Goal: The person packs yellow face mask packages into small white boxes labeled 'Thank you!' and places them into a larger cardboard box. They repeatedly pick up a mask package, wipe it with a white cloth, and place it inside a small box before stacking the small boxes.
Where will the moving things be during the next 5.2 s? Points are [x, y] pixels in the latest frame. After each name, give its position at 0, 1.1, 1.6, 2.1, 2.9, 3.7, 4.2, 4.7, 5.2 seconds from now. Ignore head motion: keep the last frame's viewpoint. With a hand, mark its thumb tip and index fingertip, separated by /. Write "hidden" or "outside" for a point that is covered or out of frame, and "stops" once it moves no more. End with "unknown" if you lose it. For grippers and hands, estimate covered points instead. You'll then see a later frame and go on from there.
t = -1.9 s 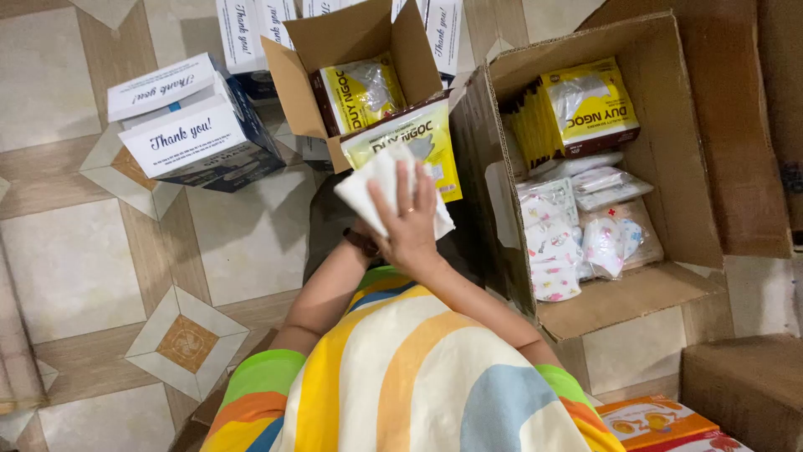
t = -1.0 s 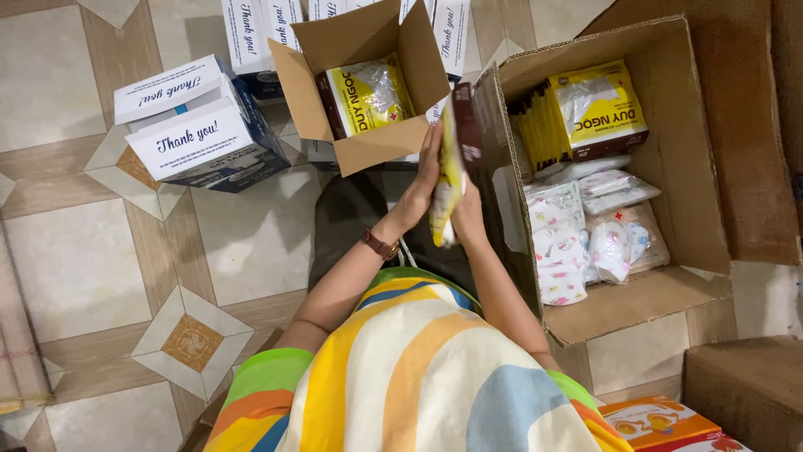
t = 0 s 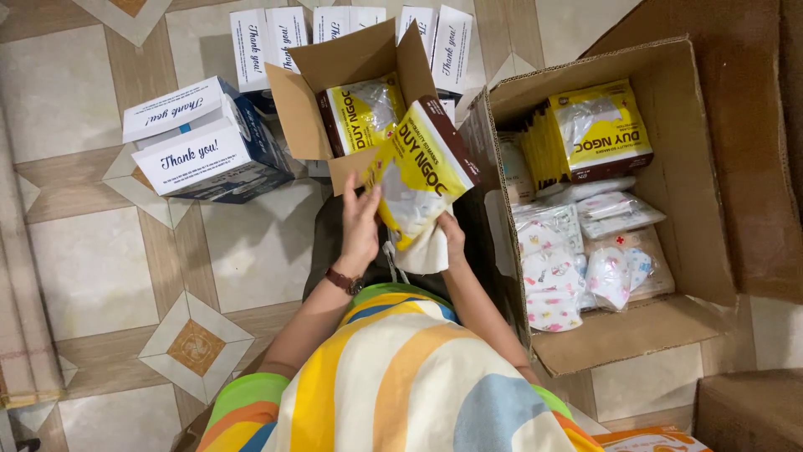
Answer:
white cloth: [424, 251] [446, 223] [436, 225] [452, 224] [604, 283] [607, 281] [594, 235] [413, 214] [405, 145]
yellow face mask package: [418, 173] [370, 111] [373, 111] [378, 108] [368, 104] stops
yellow face mask package: [600, 128] [600, 128] [600, 128] [600, 128] [593, 127] [600, 125] [559, 177] [444, 171] [401, 186]
left hand: [374, 188]/[359, 169] [344, 98]/[342, 90] [401, 138]/[401, 110] [407, 119]/[406, 98] [573, 139]/[571, 133] [593, 131]/[592, 129] [522, 190]/[548, 168] [421, 161]/[461, 161] [387, 155]/[410, 131]
right hand: [443, 211]/[423, 196] [467, 212]/[445, 199] [458, 213]/[433, 203] [476, 215]/[447, 196] [638, 293]/[620, 255] [642, 288]/[614, 251] [571, 241]/[622, 220] [395, 240]/[391, 208] [380, 168]/[386, 127]

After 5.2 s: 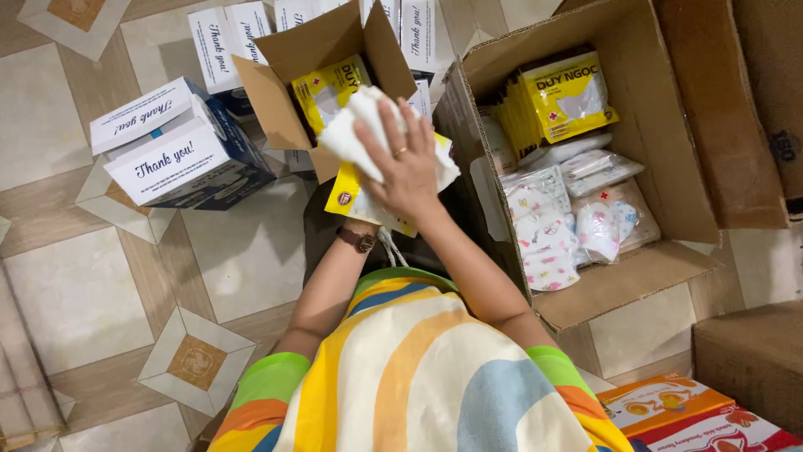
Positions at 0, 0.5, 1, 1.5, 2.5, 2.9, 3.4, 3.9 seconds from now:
white cloth: [380, 138] [416, 186] [441, 182] [466, 178] [425, 190] [427, 181] [363, 227] [383, 170]
yellow face mask package: [383, 182] [403, 178] [431, 189] [388, 189] [376, 196] [379, 193] [367, 204] [367, 209]
left hand: [364, 152]/[383, 126] [380, 170]/[408, 124] [357, 171]/[343, 147] [341, 178]/[359, 160] [346, 178]/[353, 170] [337, 178]/[364, 163] [361, 197]/[384, 185] [401, 188]/[381, 162]
right hand: [358, 165]/[358, 123] [413, 189]/[408, 167] [460, 163]/[425, 143] [477, 169]/[452, 161] [424, 198]/[428, 168] [425, 191]/[429, 162] [360, 251]/[353, 214] [377, 203]/[375, 170]

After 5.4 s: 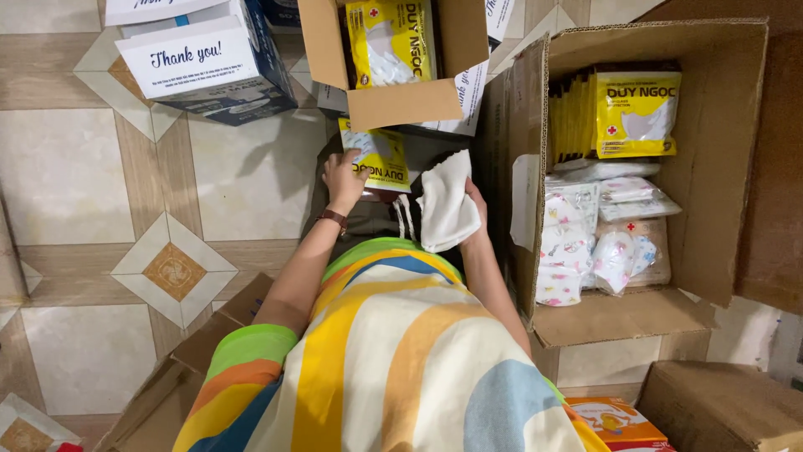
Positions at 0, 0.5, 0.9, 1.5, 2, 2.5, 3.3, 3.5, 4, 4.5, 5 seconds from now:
white cloth: [447, 203] [451, 214] [445, 219] [442, 217] [443, 218] [496, 228] [601, 278] [589, 280] [624, 290] [544, 180] [425, 156]
yellow face mask package: [375, 158] [400, 103] [398, 36] [395, 46] [400, 56] [398, 39] stops
yellow face mask package: [637, 112] [637, 112] [637, 112] [637, 112] [637, 112] [637, 112] [648, 126] [645, 129] [675, 143] [527, 150] [474, 131]
left hand: [368, 172]/[359, 153] [351, 141]/[372, 111] [387, 24]/outside [381, 35]/[409, 11] [412, 103]/[424, 52] [535, 65]/[545, 44] [616, 129]/[611, 125] [619, 123]/[600, 127] [651, 138]/[660, 128] [519, 137]/[549, 136] [433, 124]/[474, 126]
right hand: [466, 178]/[442, 174] [471, 190]/[449, 183] [464, 196]/[443, 190] [461, 195]/[438, 192] [462, 194]/[440, 191] [526, 217]/[498, 206] [643, 286]/[623, 251] [629, 287]/[611, 255] [647, 304]/[635, 275] [505, 211]/[550, 175] [389, 181]/[400, 135]

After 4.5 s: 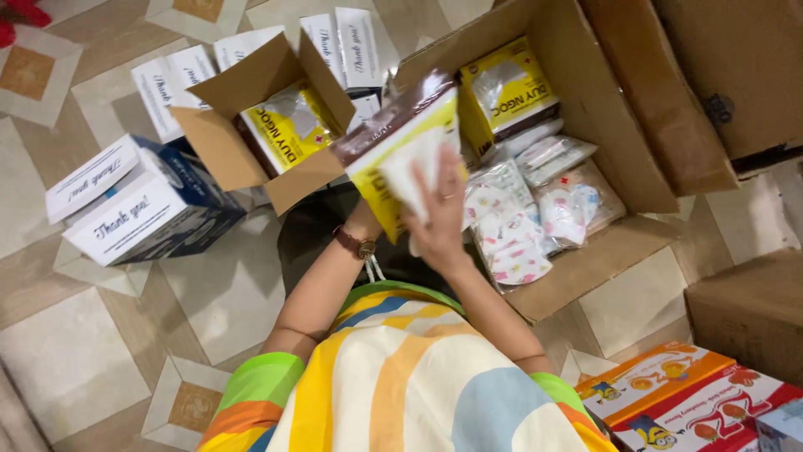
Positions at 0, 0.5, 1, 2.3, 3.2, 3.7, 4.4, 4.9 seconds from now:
white cloth: [417, 169] [315, 203] [371, 172] [349, 192] [398, 234] [399, 248] [391, 224] [395, 230]
yellow face mask package: [401, 153] [367, 160] [326, 176] [343, 172] [389, 175] [381, 170] [259, 127] [278, 125]
left hand: [391, 147]/[418, 132] [334, 172]/[365, 156] [321, 168]/[354, 143] [305, 182]/[331, 164] [360, 187]/[360, 151] [350, 192]/[299, 164] [227, 150]/[231, 143] [247, 127]/[250, 130]
right hand: [407, 208]/[415, 164] [301, 237]/[283, 200] [357, 198]/[367, 156] [349, 215]/[356, 174] [393, 181]/[386, 174] [408, 177]/[374, 172] [407, 197]/[374, 192] [411, 204]/[379, 200]

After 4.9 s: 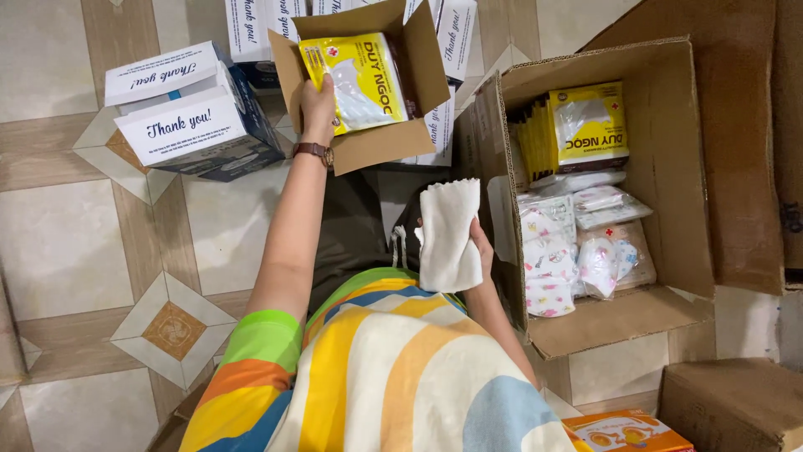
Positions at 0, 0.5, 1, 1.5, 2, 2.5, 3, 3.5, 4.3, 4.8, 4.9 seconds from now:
white cloth: [449, 236] [448, 235] [478, 240] [562, 273] [569, 281] [567, 281] [626, 282] [483, 195] [453, 142] [432, 209] [431, 208]
yellow face mask package: [588, 126] [588, 126] [588, 126] [588, 126] [597, 128] [602, 127] [619, 136] [472, 169] [405, 183] [414, 172] [417, 151]
left hand: [329, 75]/[329, 78] [348, 86]/[321, 77] [393, 113]/[380, 101] [582, 130]/[594, 118] [578, 129]/[572, 129] [582, 133]/[571, 142] [600, 131]/[612, 121] [431, 148]/[471, 142] [396, 164]/[428, 146] [389, 165]/[421, 139] [398, 163]/[416, 129]
right hand: [477, 218]/[443, 201] [473, 217]/[440, 200] [512, 225]/[472, 201] [603, 270]/[573, 230] [609, 280]/[573, 241] [609, 278]/[569, 240] [655, 296]/[630, 250] [456, 217]/[488, 185] [431, 162]/[454, 127] [391, 244]/[439, 187] [407, 239]/[443, 185]

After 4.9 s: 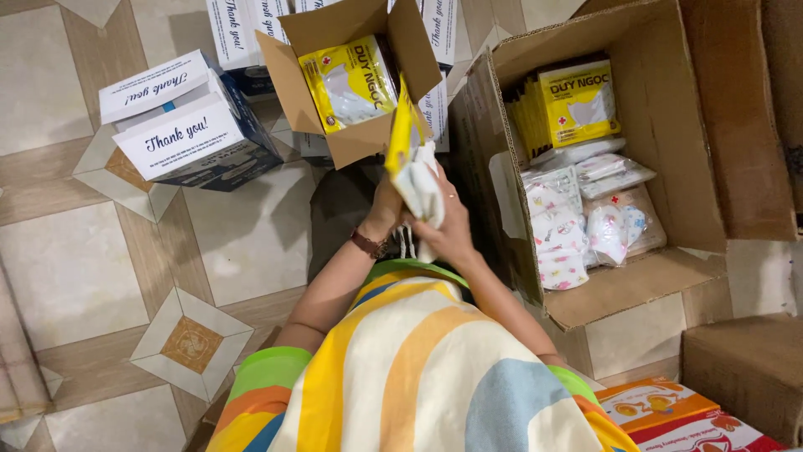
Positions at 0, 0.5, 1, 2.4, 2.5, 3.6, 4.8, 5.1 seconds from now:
white cloth: [423, 191] [447, 241] [420, 153] [411, 233] [419, 239] [438, 205] [485, 209] [569, 220]
yellow face mask package: [403, 136] [407, 170] [411, 167] [460, 165] [450, 168] [345, 70] [351, 67] [385, 56]
left hand: [385, 149]/[399, 115] [354, 136]/[380, 124] [390, 160]/[417, 144] [410, 176]/[384, 146] [398, 176]/[395, 167] [310, 54]/[294, 47] [397, 86]/[387, 61] [533, 93]/[544, 79]
right hand: [403, 224]/[432, 167] [451, 191]/[434, 184] [404, 177]/[416, 137] [447, 165]/[424, 150] [446, 172]/[429, 155] [457, 185]/[436, 183] [514, 196]/[492, 183] [599, 215]/[570, 187]

